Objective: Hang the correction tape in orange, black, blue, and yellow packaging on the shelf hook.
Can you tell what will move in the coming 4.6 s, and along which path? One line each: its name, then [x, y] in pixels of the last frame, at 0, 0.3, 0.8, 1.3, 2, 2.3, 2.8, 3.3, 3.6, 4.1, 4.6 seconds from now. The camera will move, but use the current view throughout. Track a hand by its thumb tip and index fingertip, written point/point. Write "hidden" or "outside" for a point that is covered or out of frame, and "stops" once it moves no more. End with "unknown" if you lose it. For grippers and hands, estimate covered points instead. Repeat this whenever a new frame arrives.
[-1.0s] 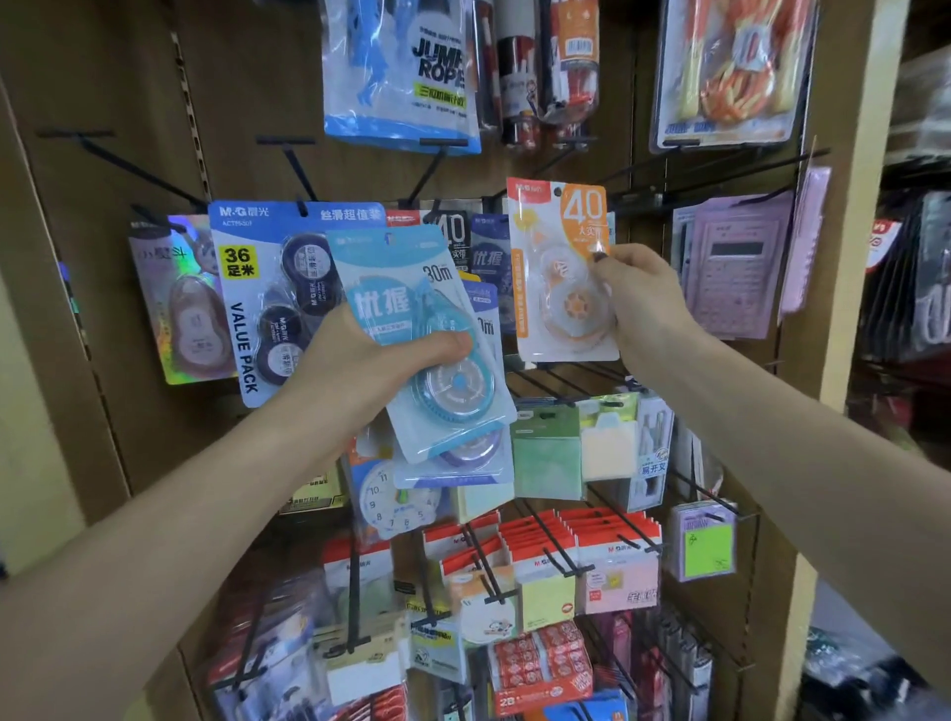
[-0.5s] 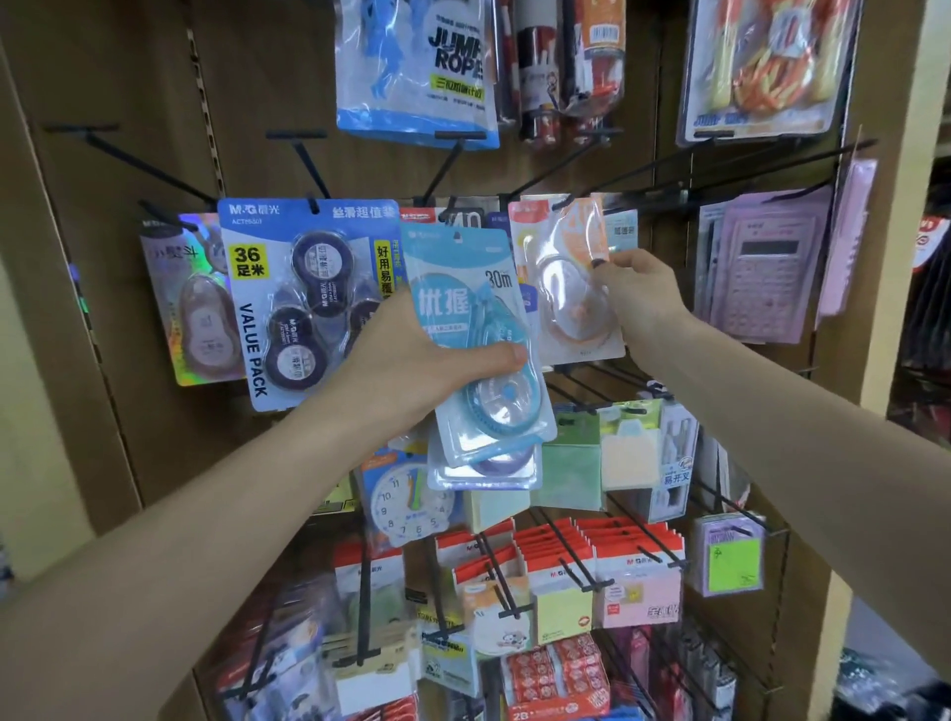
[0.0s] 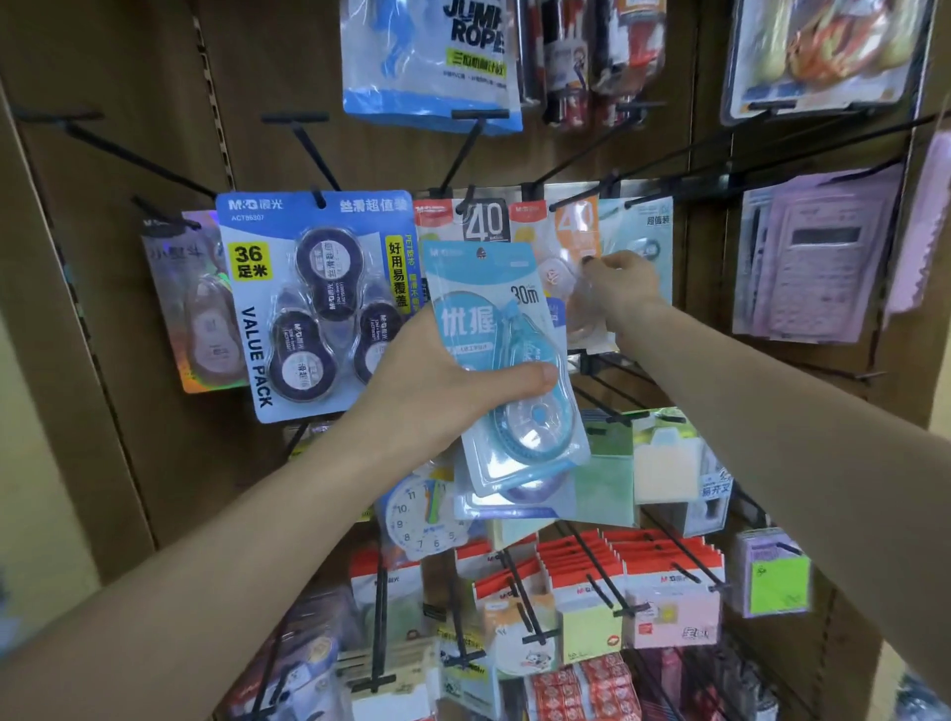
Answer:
light blue correction tape pack: [502, 361] [519, 355] [547, 364] [650, 307] [636, 271] [598, 275] [567, 269] [572, 224] [572, 224] [572, 224] hidden
purple correction tape pack: [514, 494] [532, 481] [522, 470] [510, 382] [521, 374] [527, 372] [528, 369] [551, 361] [569, 352] [575, 333] [506, 313]
yellow correction tape pack: hidden hidden hidden [455, 286] [510, 263] [511, 267] [488, 268] [521, 272] [550, 287] [594, 311] [633, 332]
left hand: [548, 377]/[532, 336] [561, 357]/[555, 321] [533, 246]/[545, 280] [521, 363]/[493, 291] [525, 359]/[508, 267] [535, 359]/[518, 267] [530, 356]/[516, 275] [560, 349]/[531, 270] [573, 342]/[530, 252] [582, 312]/[524, 293] [520, 284]/[504, 280]
right hand: [589, 257]/[589, 264] [626, 253]/[630, 261] [547, 373]/[558, 353] [636, 322]/[655, 307] [637, 299]/[640, 270] [594, 298]/[601, 277] [553, 292]/[569, 288] [570, 308]/[570, 339] [587, 345]/[576, 364] [588, 331]/[584, 338] [628, 301]/[619, 294]

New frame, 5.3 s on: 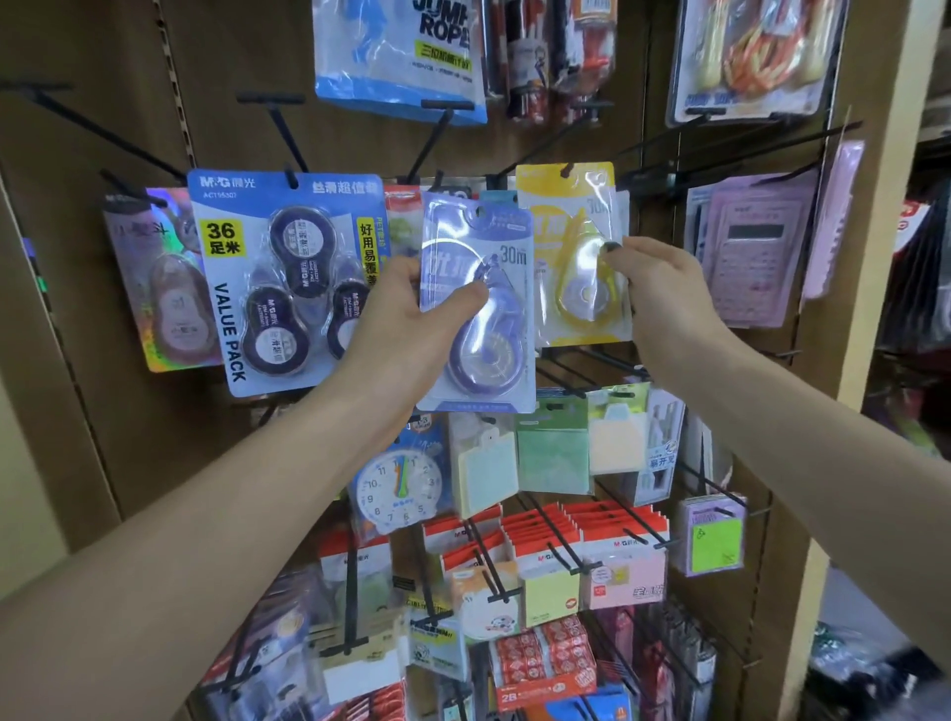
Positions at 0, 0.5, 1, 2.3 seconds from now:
purple correction tape pack: [478, 303] [485, 300] [512, 291] [560, 263]
yellow correction tape pack: [574, 256] [542, 262] [535, 197] [535, 197]
left hand: [482, 284]/[458, 274] [486, 291]/[470, 282] [516, 278]/[503, 272] [574, 265]/[523, 228]
right hand: [606, 256]/[609, 251] [545, 257]/[550, 277] [593, 230]/[577, 259] [585, 234]/[590, 236]

